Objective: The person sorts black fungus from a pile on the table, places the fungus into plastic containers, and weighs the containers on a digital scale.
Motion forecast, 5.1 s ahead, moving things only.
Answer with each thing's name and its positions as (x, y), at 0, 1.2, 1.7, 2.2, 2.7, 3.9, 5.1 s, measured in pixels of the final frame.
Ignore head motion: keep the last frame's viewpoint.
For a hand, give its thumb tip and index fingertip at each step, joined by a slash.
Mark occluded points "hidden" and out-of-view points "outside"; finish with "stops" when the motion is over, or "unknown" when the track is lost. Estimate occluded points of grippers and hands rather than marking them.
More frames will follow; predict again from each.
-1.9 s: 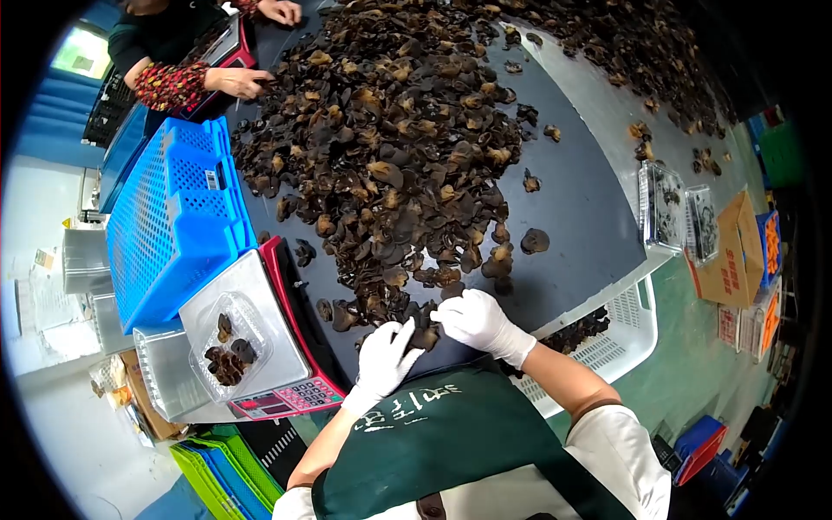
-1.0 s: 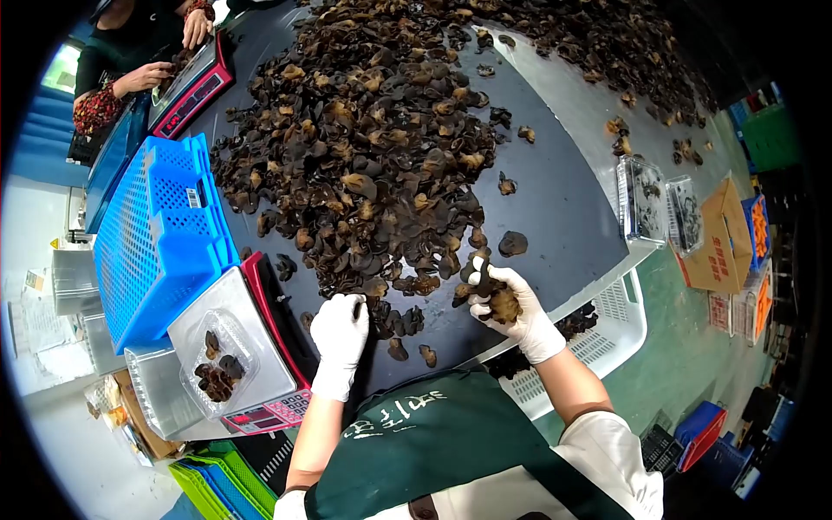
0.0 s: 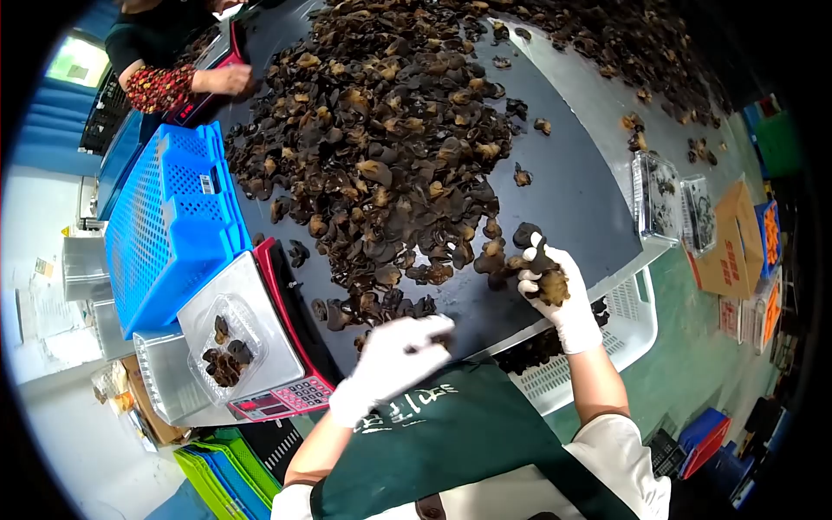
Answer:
clear plastic container: (227, 348) (227, 348) (227, 348) (247, 349) (244, 329) stops
handful of black fungus: (429, 341) (227, 338) hidden hidden hidden hidden hidden
handful of black fungus: hidden (443, 290) (228, 363) (257, 342) hidden hidden hidden
handful of black fungus: hidden hidden hidden hidden (344, 354) (364, 315) (343, 323)
left hand: (433, 351)/(436, 337) (232, 334)/(222, 327) (219, 351)/(203, 342) (254, 366)/(221, 343) (332, 358)/(313, 328) (372, 326)/(356, 299) (318, 278)/(315, 277)
right hand: (548, 248)/(535, 243) (421, 301)/(417, 291) (229, 364)/(221, 350) (271, 307)/(265, 294) (407, 307)/(402, 307) (393, 272)/(393, 246) (375, 355)/(351, 314)

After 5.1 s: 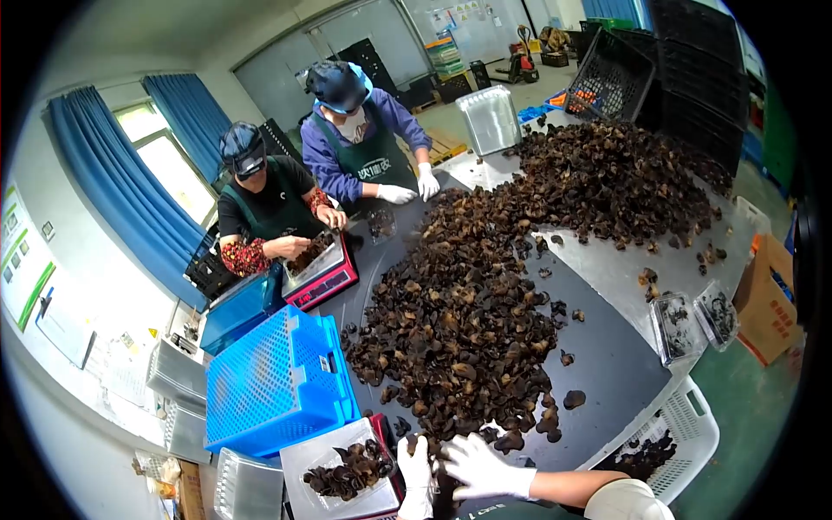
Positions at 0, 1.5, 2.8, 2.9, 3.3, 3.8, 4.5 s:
clear plastic container: (348, 471) (337, 472) (345, 474) (345, 474) (349, 473) (316, 408) (244, 355)
handful of black fungus: (437, 468) (321, 478) hidden hidden hidden hidden hidden
left hand: (422, 437)/(419, 437) (334, 498)/(301, 467) (300, 500)/(273, 485) (285, 507)/(265, 496) (320, 509)/(320, 503) (279, 442)/(280, 435) (235, 496)/(229, 492)
right hand: (459, 492)/(444, 463) (353, 463)/(340, 442) (392, 410)/(377, 398) (411, 410)/(399, 399) (396, 459)/(389, 450) (350, 399)/(346, 389) (274, 383)/(276, 362)

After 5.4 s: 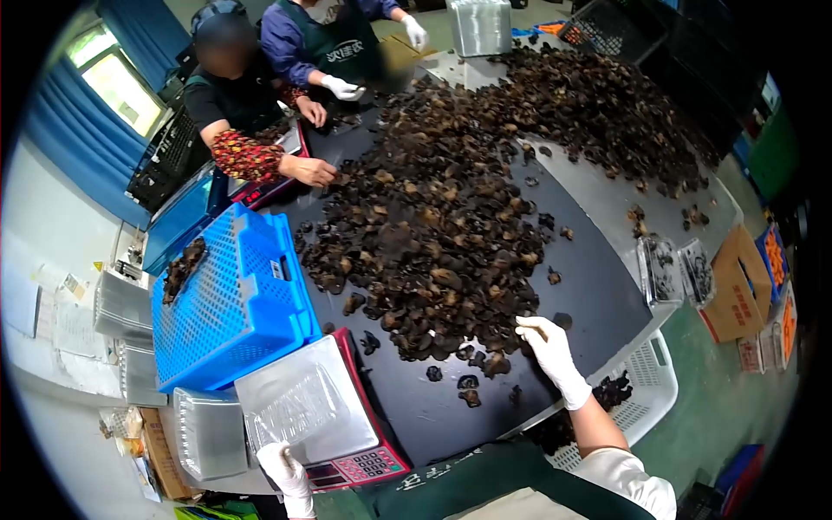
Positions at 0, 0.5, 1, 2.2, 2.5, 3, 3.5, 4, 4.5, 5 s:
clear plastic container: (294, 419) (309, 408) stops
handful of black fungus: hidden hidden (480, 356) (480, 356) (475, 365) (475, 390) (304, 420) (291, 422) (303, 416) (303, 416)
left hand: (281, 449)/(282, 446) (417, 379)/(409, 362) (476, 398)/(475, 376) (468, 427)/(422, 384) (477, 404)/(433, 352) (487, 405)/(474, 381) (310, 420)/(289, 402) (286, 432)/(261, 413) (298, 432)/(279, 414) (423, 404)/(414, 376)
right hand: (522, 331)/(517, 320) (494, 350)/(501, 321) (499, 375)/(499, 344) (506, 417)/(516, 359) (492, 395)/(494, 341) (479, 401)/(465, 382) (321, 431)/(288, 401) (321, 419)/(302, 397) (441, 392)/(438, 391) (498, 387)/(495, 379)

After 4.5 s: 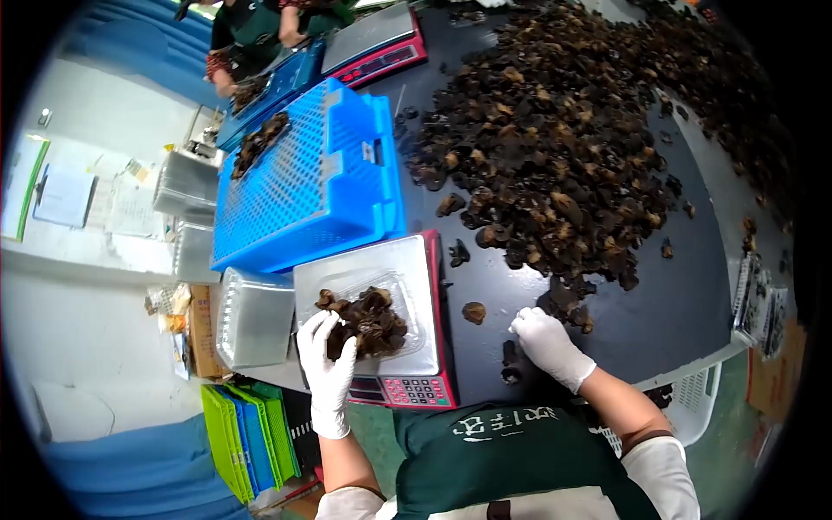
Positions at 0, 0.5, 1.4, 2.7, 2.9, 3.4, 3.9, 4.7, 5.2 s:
clear plastic container: (365, 321) (365, 321) (365, 321) (365, 321) (365, 321) (386, 314) (399, 314) (391, 319) (376, 277)
left hand: (352, 341)/(336, 318) (499, 343)/(500, 308) (340, 338)/(330, 328) (282, 339)/(281, 316) (268, 343)/(264, 323) (392, 337)/(357, 286) (414, 340)/(372, 293) (312, 355)/(299, 338) (315, 313)/(315, 300)
right hand: (521, 334)/(518, 333) (582, 351)/(582, 342) (480, 311)/(474, 296) (460, 319)/(452, 310) (535, 365)/(523, 341) (401, 325)/(385, 279) (443, 260)/(441, 258) (471, 299)/(468, 273) (445, 272)/(433, 234)

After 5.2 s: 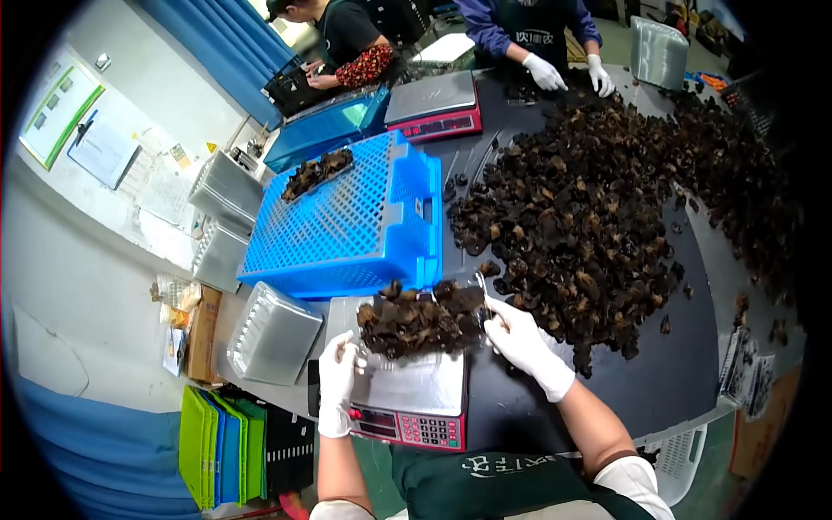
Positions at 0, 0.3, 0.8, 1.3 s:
clear plastic container: (421, 321) (391, 244) (326, 203) (326, 203)
left hand: (352, 344)/(352, 332) (334, 268)/(334, 259) (261, 335)/(259, 329) (248, 327)/(252, 330)
right hand: (487, 326)/(480, 292) (443, 238)/(442, 217) (417, 261)/(409, 253) (606, 340)/(598, 331)

